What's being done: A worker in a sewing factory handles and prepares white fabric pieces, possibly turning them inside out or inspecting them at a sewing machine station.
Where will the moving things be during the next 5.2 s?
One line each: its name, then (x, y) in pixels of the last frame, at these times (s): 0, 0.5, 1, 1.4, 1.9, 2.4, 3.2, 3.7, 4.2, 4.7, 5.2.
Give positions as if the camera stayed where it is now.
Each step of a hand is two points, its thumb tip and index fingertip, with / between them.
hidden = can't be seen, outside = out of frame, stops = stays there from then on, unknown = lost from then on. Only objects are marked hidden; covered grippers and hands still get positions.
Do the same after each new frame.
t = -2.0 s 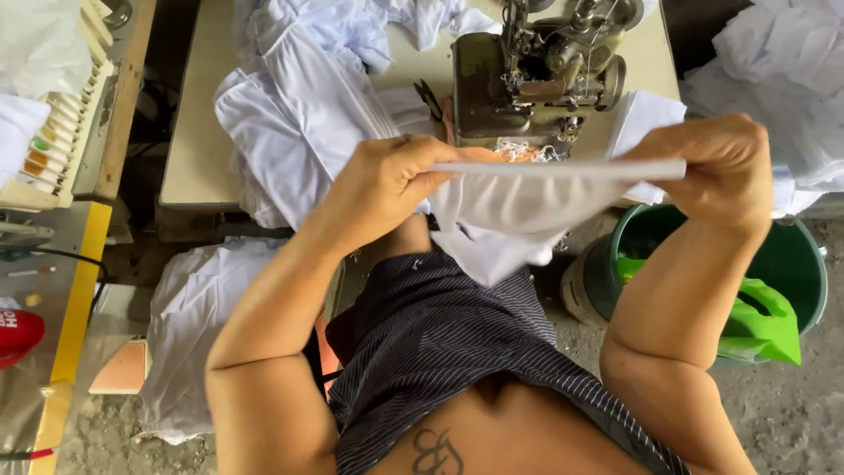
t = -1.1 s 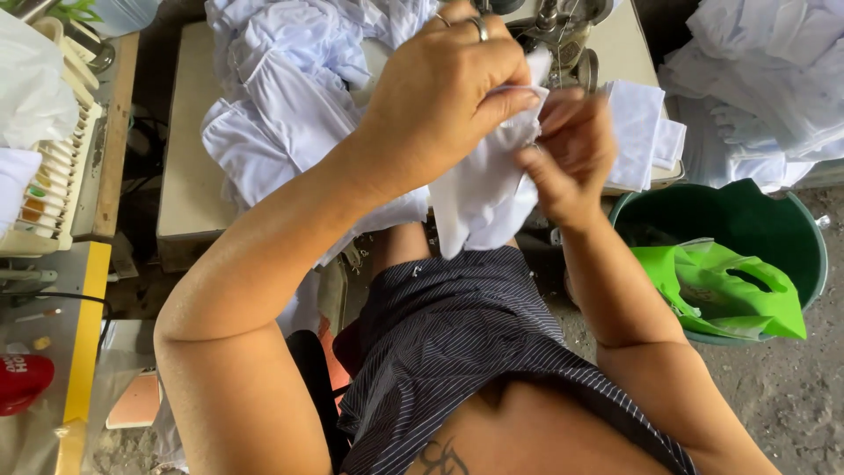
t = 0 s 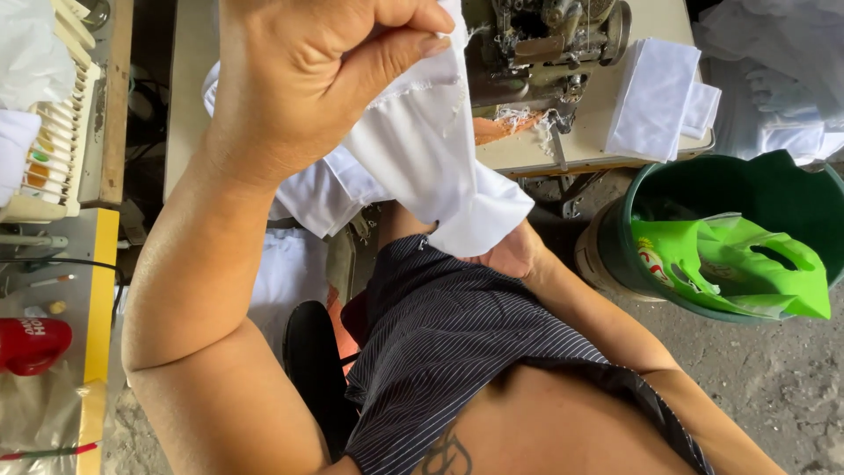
white fabric garment: (429, 152) (426, 142) (414, 177) (399, 174) (422, 150) (454, 141) (497, 176) (500, 173) (493, 168) (491, 145) (485, 113)
left hand: (444, 25)/(437, 32) (383, 38)/(370, 42) (471, 94)/(467, 90) (433, 92)/(423, 88) (387, 74)/(380, 76) (453, 72)/(442, 75) (502, 102)/(504, 79) (507, 101)/(512, 73) (513, 95)/(515, 67) (511, 97)/(506, 73) (507, 101)/(485, 35)
right hand: (495, 203)/(495, 188) (553, 178)/(546, 163) (489, 195)/(501, 167) (435, 203)/(444, 202) (483, 190)/(485, 184) (502, 193)/(507, 191) (512, 212)/(513, 212) (515, 202)/(516, 202) (514, 195)/(513, 198) (508, 168)/(505, 174) (506, 132)/(501, 140)

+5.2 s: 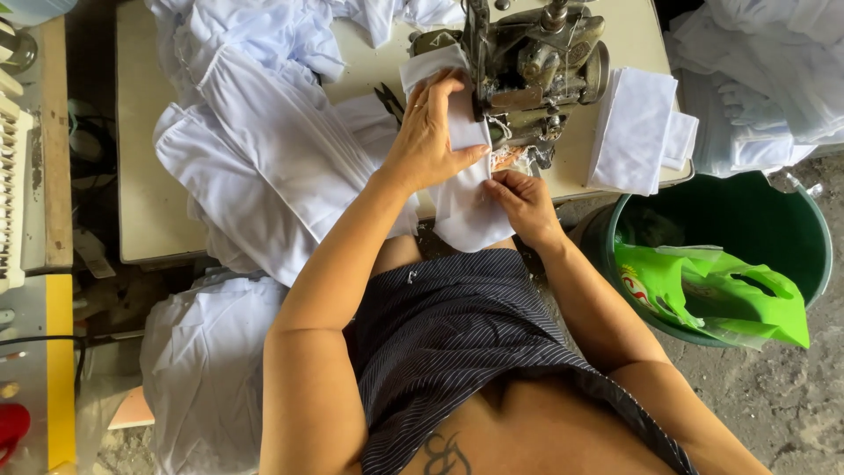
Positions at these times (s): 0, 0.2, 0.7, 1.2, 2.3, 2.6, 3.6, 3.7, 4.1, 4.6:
white fabric garment: (464, 165) (463, 158) (453, 121) (468, 163) (472, 177) (477, 173) (480, 187) stops
left hand: (487, 152)/(459, 88) (486, 151)/(456, 69) (481, 157)/(465, 143) (484, 260)/(475, 251) (480, 252)/(482, 246) (460, 259)/(444, 246) (538, 277)/(529, 275) (541, 278)/(534, 276) (539, 283)/(535, 282) (539, 282)/(551, 274)
right hand: (488, 182)/(483, 190) (490, 169)/(481, 177) (492, 167)/(488, 187) (538, 209)/(508, 219) (524, 204)/(515, 215) (548, 214)/(569, 195) (554, 262)/(561, 263) (551, 269)/(554, 269) (548, 276)/(546, 274) (551, 272)/(557, 271)

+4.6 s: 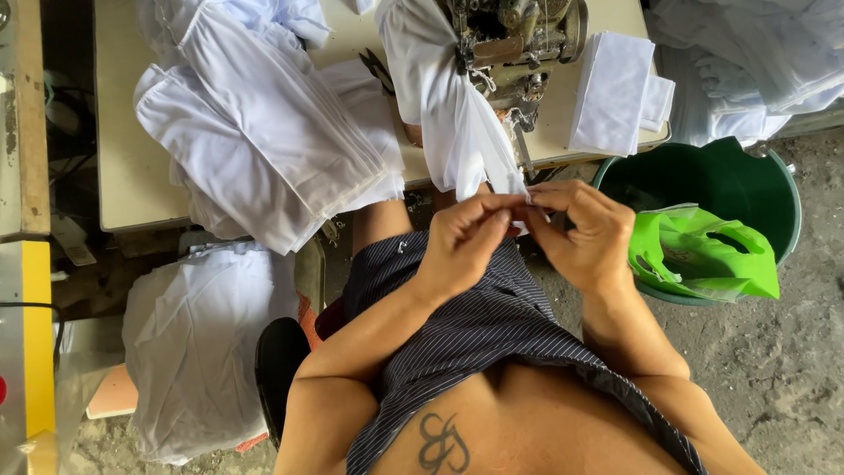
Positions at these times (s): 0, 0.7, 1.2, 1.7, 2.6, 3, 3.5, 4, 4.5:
white fabric garment: (451, 116) (428, 107) (442, 92) (450, 124) (432, 82) (430, 57) (417, 19) (380, 24) (425, 195)
left hand: (513, 210)/(525, 203) (350, 56)/(342, 62) (479, 109)/(468, 88) (469, 106)/(465, 83) (431, 7)/outside outside unknown
right hand: (525, 202)/(530, 198) (517, 209)/(510, 210) (523, 209)/(528, 209) (483, 204)/(488, 201) (467, 151)/(483, 152) (467, 120)/(467, 111) (466, 92)/(465, 89) (459, 102)/(466, 81) (469, 114)/(465, 121)

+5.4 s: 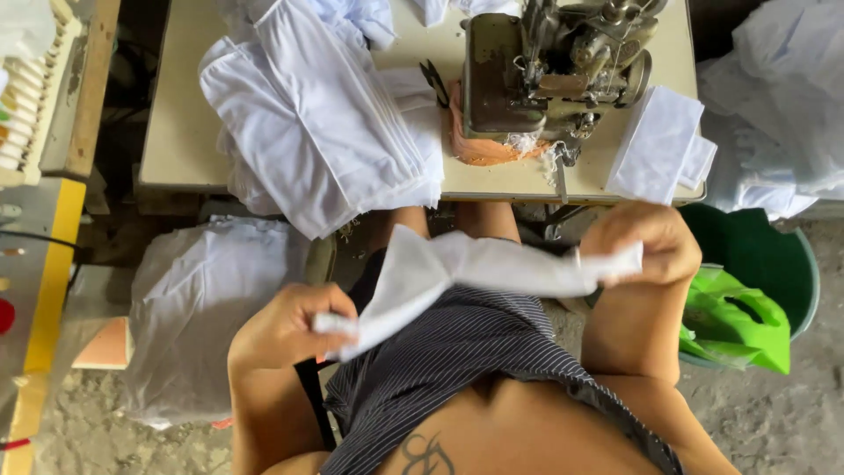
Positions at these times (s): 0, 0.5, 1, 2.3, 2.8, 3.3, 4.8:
white fabric garment: (468, 268) (442, 287) (419, 197) (363, 191) (203, 35) (302, 103) (292, 151)
left hand: (352, 336)/(346, 319) (375, 318)/(388, 322) (365, 211)/(412, 222) (208, 210)/(199, 179) (81, 61)/(70, 62) (284, 168)/(281, 157) (557, 182)/(549, 107)
right hand: (612, 263)/(606, 257) (499, 304)/(494, 303) (457, 156)/(444, 168) (438, 46)/(440, 43) outside (404, 164)/(401, 155) (564, 100)/(612, 57)

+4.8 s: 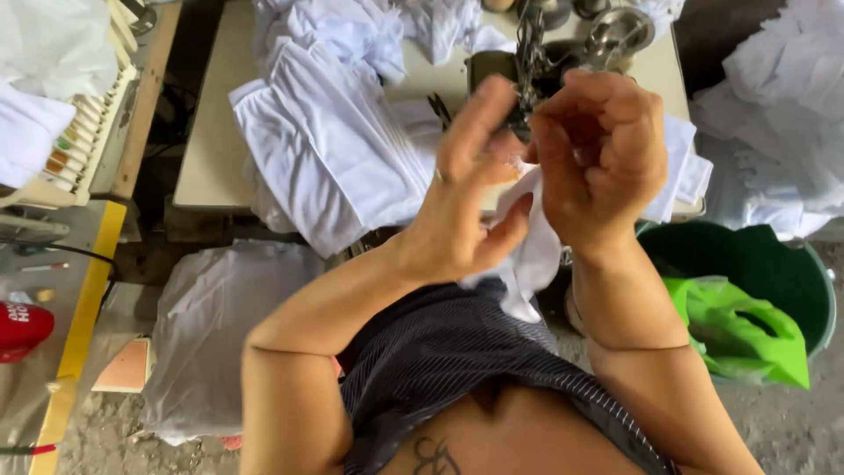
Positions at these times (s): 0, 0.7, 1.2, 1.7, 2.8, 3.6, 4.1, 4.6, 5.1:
white fabric garment: (527, 244) (497, 293) (506, 213) (504, 226) (473, 205) (523, 195) (499, 225) (476, 172) (482, 186)
left hand: (539, 186)/(523, 120) (458, 281)/(458, 269) (504, 215)/(493, 182) (508, 195)/(487, 130) (462, 176)/(457, 178) (525, 297)/(518, 286) (555, 157)/(524, 151) (515, 93)/(510, 87) (504, 105)/(500, 104)
right hand: (541, 118)/(576, 81) (488, 302)/(496, 230) (525, 177)/(521, 198) (523, 174)/(527, 182) (546, 178)/(557, 150) (528, 165)/(544, 159) (530, 205)/(556, 198) (507, 207)/(513, 202) (503, 248)/(509, 238)

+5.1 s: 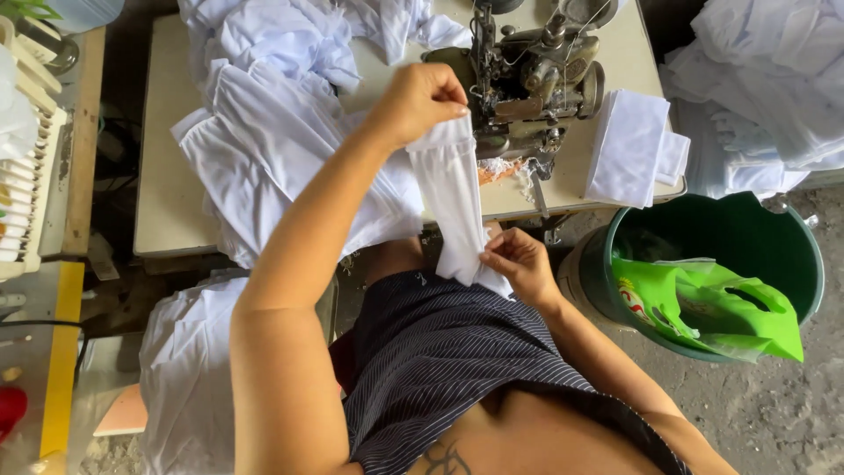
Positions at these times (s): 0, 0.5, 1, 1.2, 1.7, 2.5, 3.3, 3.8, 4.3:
white fabric garment: (452, 198) (467, 229) (478, 226) (480, 224) (474, 210) (462, 174) (460, 159) (461, 145) (452, 151)
left hand: (463, 110)/(458, 111) (478, 165)/(478, 141) (480, 158)/(483, 134) (484, 156)/(488, 131) (485, 152)/(484, 135) (486, 155)/(484, 141) (486, 141)/(456, 71) (478, 209)/(426, 176) (501, 260)/(487, 208)
right hand: (483, 258)/(488, 247) (477, 280)/(477, 276) (498, 272)/(497, 269) (500, 266)/(501, 265) (492, 241)/(494, 243) (487, 201)/(489, 200) (493, 185)/(498, 186) (491, 237)/(503, 236) (494, 264)/(507, 262)

